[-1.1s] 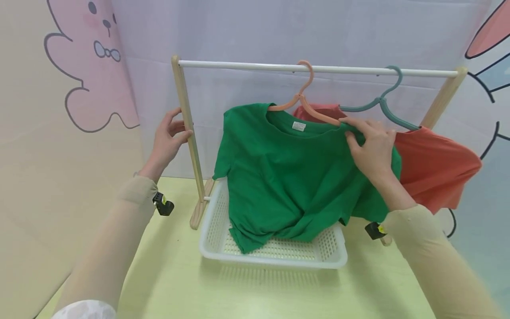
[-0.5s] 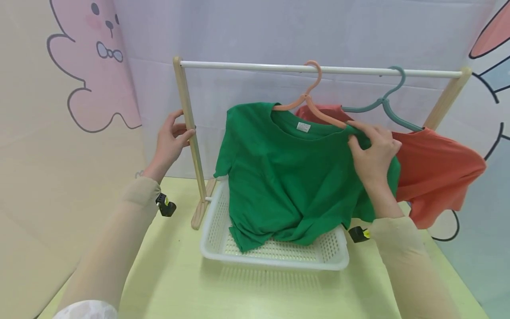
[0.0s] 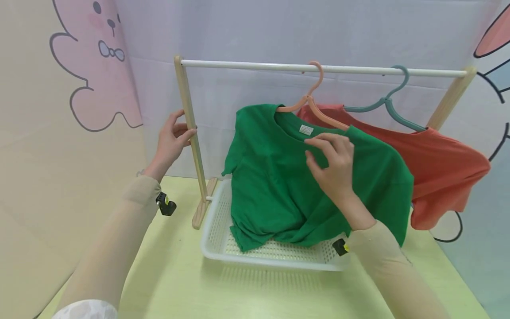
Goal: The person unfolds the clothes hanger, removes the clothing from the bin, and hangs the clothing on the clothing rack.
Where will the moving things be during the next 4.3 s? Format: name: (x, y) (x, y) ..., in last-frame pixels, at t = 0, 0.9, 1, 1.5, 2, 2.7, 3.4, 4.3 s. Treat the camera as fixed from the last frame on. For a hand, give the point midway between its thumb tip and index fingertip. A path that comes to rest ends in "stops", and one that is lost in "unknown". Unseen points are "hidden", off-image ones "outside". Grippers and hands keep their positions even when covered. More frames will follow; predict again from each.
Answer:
green T-shirt: (304, 179) (304, 179) (309, 176) (313, 175) (312, 170) (317, 173) (319, 160) (312, 158)
right hand: (307, 146) (260, 225) (262, 230) (266, 220) (273, 195) (276, 210) (296, 154) (275, 168)

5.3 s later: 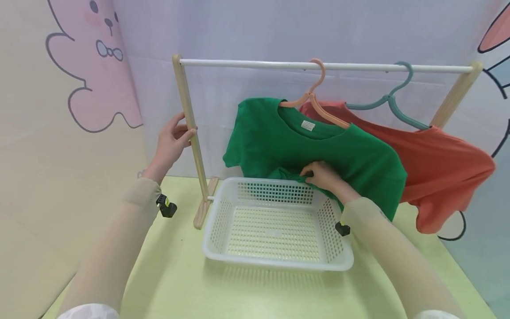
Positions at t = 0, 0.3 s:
right hand: (302, 177) (315, 165)

